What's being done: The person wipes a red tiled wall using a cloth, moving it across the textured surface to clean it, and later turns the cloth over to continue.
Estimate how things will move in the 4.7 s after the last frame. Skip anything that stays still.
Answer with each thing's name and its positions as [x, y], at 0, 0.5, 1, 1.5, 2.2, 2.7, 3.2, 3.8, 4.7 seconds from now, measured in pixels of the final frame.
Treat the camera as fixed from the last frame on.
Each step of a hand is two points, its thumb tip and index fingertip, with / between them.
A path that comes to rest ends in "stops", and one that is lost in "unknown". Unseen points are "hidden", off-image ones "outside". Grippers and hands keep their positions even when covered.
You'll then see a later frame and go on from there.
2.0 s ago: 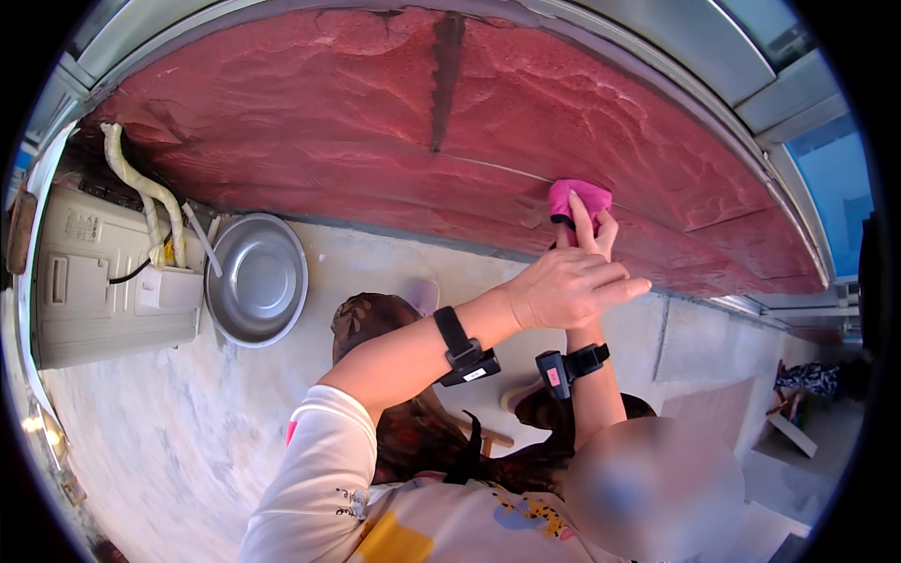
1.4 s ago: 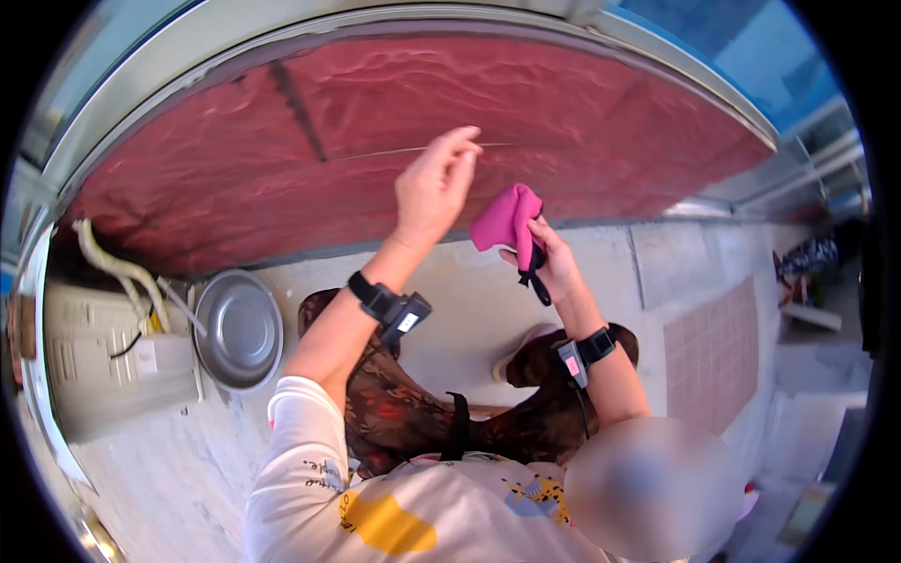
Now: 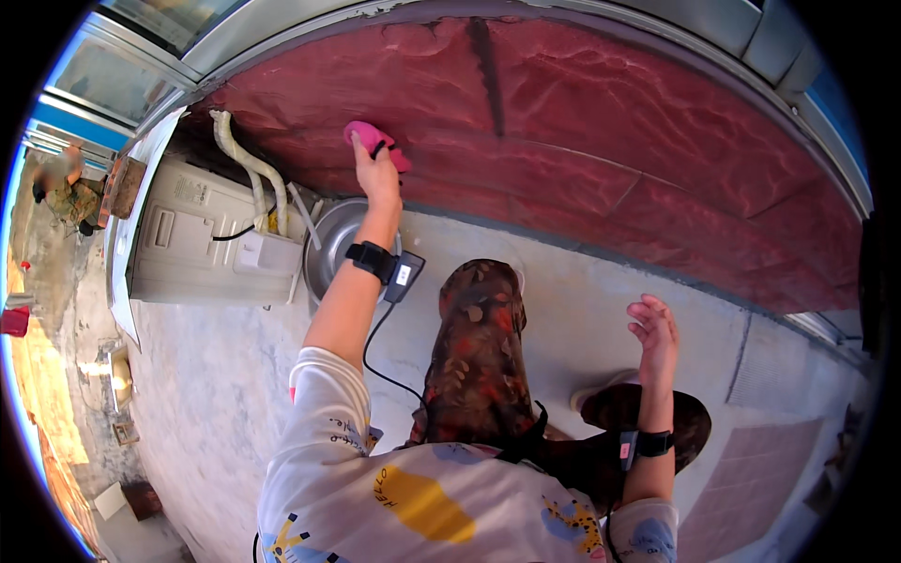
pink and gray cleaning cloth: [376, 145] [343, 146] [288, 142] [448, 159] [444, 149] [572, 173] [688, 237] [652, 282] [651, 127]
left hand: [388, 144]/[359, 127] [347, 136]/[346, 138] [302, 141]/[292, 137] [448, 154]/[428, 153] [420, 129]/[418, 128] [580, 152]/[578, 149] [683, 229]/[680, 219] [632, 274]/[655, 244] [568, 278]/[578, 260]
right hand: [660, 308]/[649, 296] [658, 306]/[647, 300] [660, 315]/[651, 308] [668, 318]/[659, 309] [686, 333]/[675, 323] [689, 332]/[679, 321] [702, 314]/[698, 300] [683, 317]/[682, 270] [587, 143]/[575, 98]

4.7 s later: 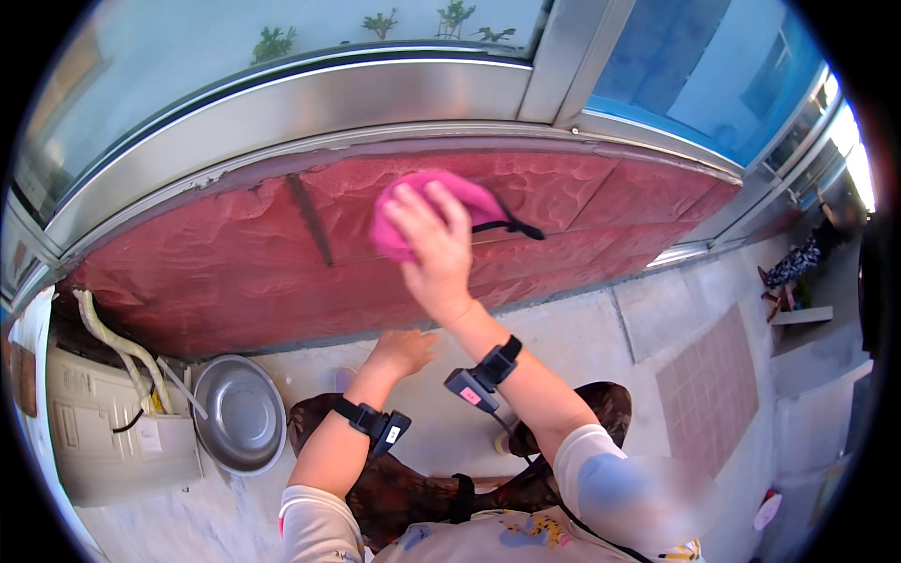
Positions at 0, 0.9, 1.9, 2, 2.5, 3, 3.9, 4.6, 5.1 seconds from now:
pink and gray cleaning cloth: [434, 214] [406, 207] [349, 243] [381, 257] [529, 200] [331, 228] [593, 210] [665, 180] [699, 189]
left hand: [426, 360]/[427, 341] [424, 371]/[423, 361] [425, 381]/[421, 372] [427, 382]/[422, 372] [436, 380]/[434, 375] [432, 379]/[432, 365] [434, 384]/[432, 369] [437, 386]/[436, 371] [439, 391]/[439, 374]
right hand: [388, 252]/[365, 222] [384, 246]/[359, 219] [362, 271]/[321, 257] [404, 274]/[368, 261] [486, 211]/[512, 181] [344, 264]/[306, 248] [582, 194]/[593, 192] [664, 174]/[664, 178] [700, 179]/[686, 189]

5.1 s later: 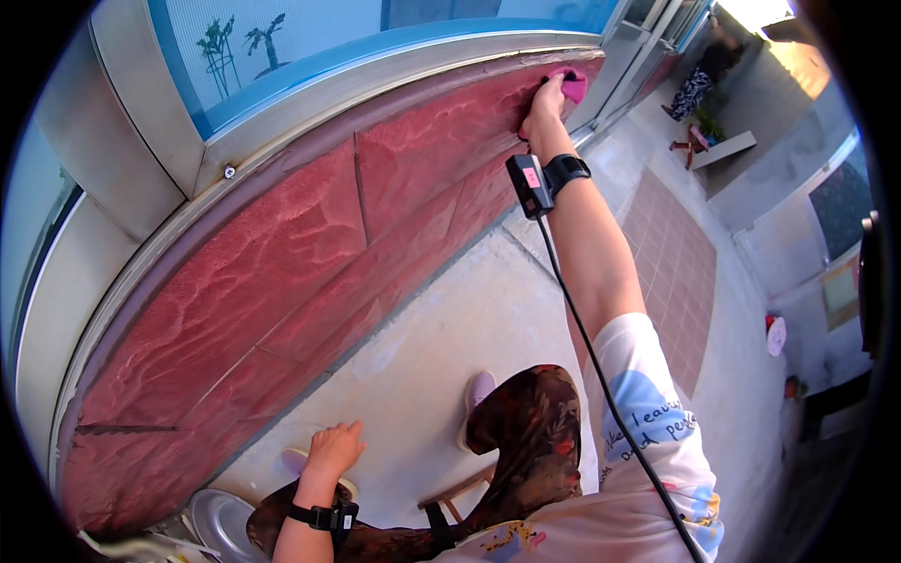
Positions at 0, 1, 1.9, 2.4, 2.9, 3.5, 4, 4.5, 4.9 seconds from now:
pink and gray cleaning cloth: [567, 87] [407, 253] [317, 343] [350, 320] [426, 253] [323, 337] [265, 376] [355, 410] [358, 402]
left hand: [366, 444]/[359, 425] [370, 443]/[363, 430] [330, 446]/[318, 440] [345, 446]/[335, 440] [347, 452]/[336, 450] [336, 453]/[340, 454] [219, 424]/[222, 424] [313, 425]/[298, 398] [356, 412]/[338, 392]
right hand: [564, 76]/[551, 93] [393, 240]/[391, 248] [342, 307]/[324, 311] [362, 297]/[350, 298] [442, 208]/[427, 206] [344, 292]/[332, 304] [270, 351]/[262, 353] [369, 366]/[338, 380] [364, 400]/[345, 394]

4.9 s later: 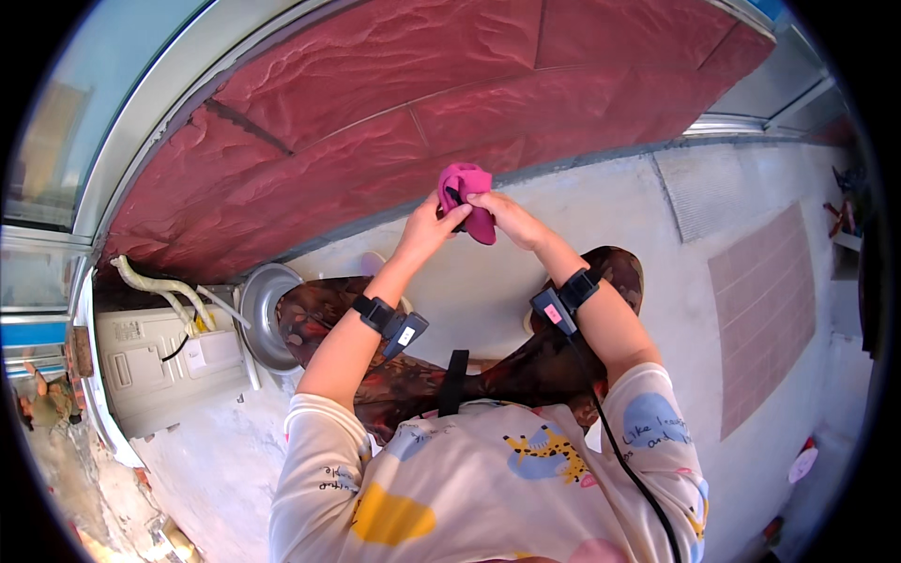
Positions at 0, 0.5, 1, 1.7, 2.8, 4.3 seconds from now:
pink and gray cleaning cloth: [466, 200] [444, 223] [432, 223] [457, 245] [443, 242] [342, 164]
left hand: [460, 206]/[452, 189] [417, 196]/[416, 193] [378, 198]/[383, 186] [390, 197]/[406, 207] [391, 227]/[394, 226] [305, 185]/[316, 184]
right hand: [474, 193]/[458, 190] [483, 191]/[467, 187] [479, 219]/[483, 211] [498, 185]/[490, 184] [493, 220]/[489, 197] [492, 204]/[479, 205]

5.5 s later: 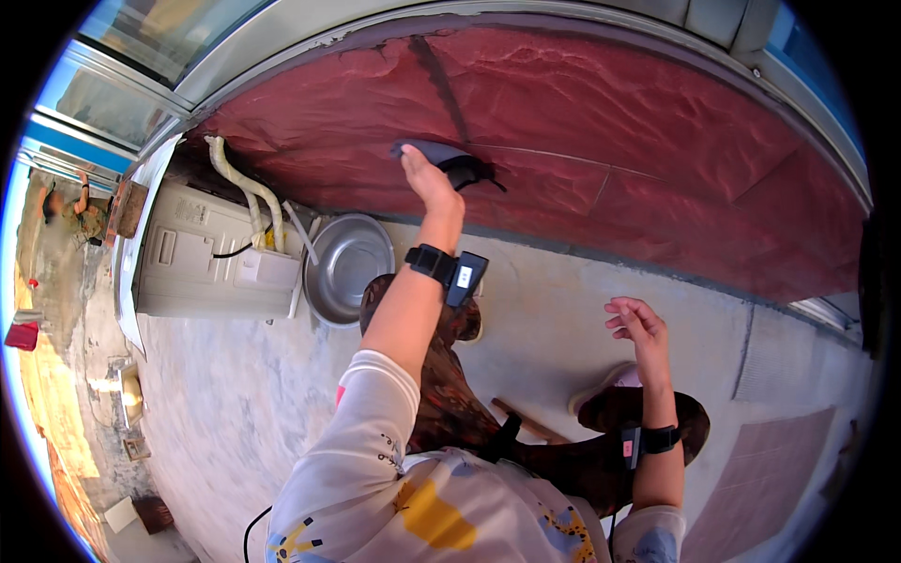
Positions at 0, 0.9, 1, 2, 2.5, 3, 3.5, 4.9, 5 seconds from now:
pink and gray cleaning cloth: [448, 163] [488, 180] [488, 177] [581, 165] [587, 210] [587, 172] [637, 189] [718, 241] [725, 226]
left hand: [382, 145]/[389, 142] [456, 164]/[471, 167] [454, 159]/[469, 162] [531, 154]/[556, 149] [557, 188]/[574, 187] [550, 151]/[570, 153] [603, 140]/[622, 144] [441, 292]/[453, 261] [422, 297]/[428, 267]
right hand: [625, 305]/[614, 300] [613, 305]/[600, 301] [613, 307]/[601, 302] [621, 300]/[607, 294] [634, 292]/[619, 287] [626, 300]/[610, 296] [628, 294]/[613, 291] [746, 261]/[736, 233] [740, 232]/[741, 221]

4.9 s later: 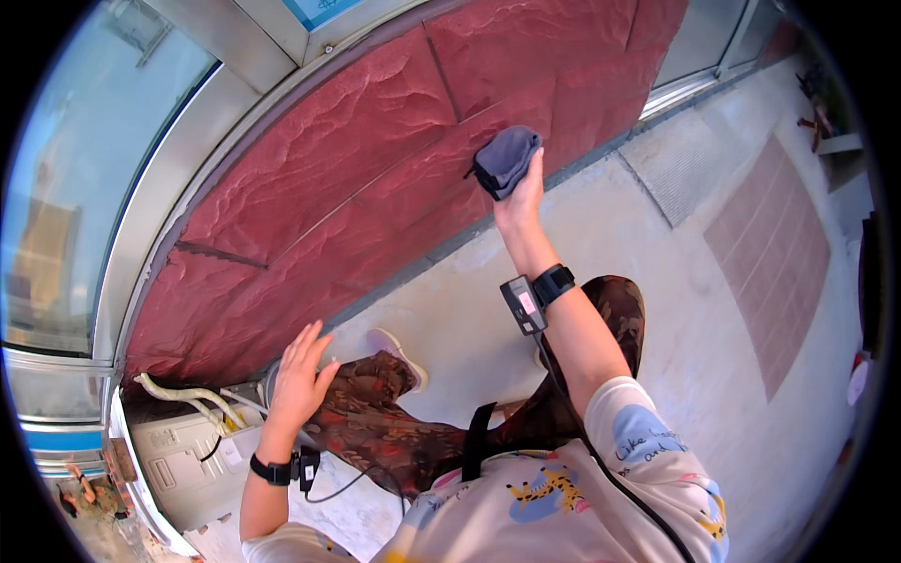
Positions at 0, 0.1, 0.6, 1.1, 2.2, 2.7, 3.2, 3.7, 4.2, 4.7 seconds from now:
pink and gray cleaning cloth: [504, 159] [499, 144] [488, 141] [466, 187] [503, 183] [437, 224] [533, 167] [395, 263] [438, 233] [335, 301]
left hand: [331, 377]/[322, 351] [330, 390]/[319, 366] [323, 402]/[313, 382] [321, 395]/[314, 376] [319, 400]/[314, 381] [317, 404]/[312, 385] [319, 407]/[314, 388] stops
right hand: [537, 148]/[517, 137] [509, 135]/[513, 125] [471, 143]/[502, 121] [442, 190]/[473, 177] [514, 165]/[527, 158] [433, 225]/[450, 213] [537, 157]/[548, 149] [389, 252]/[404, 248] [438, 225]/[441, 227] [363, 280]/[357, 282]

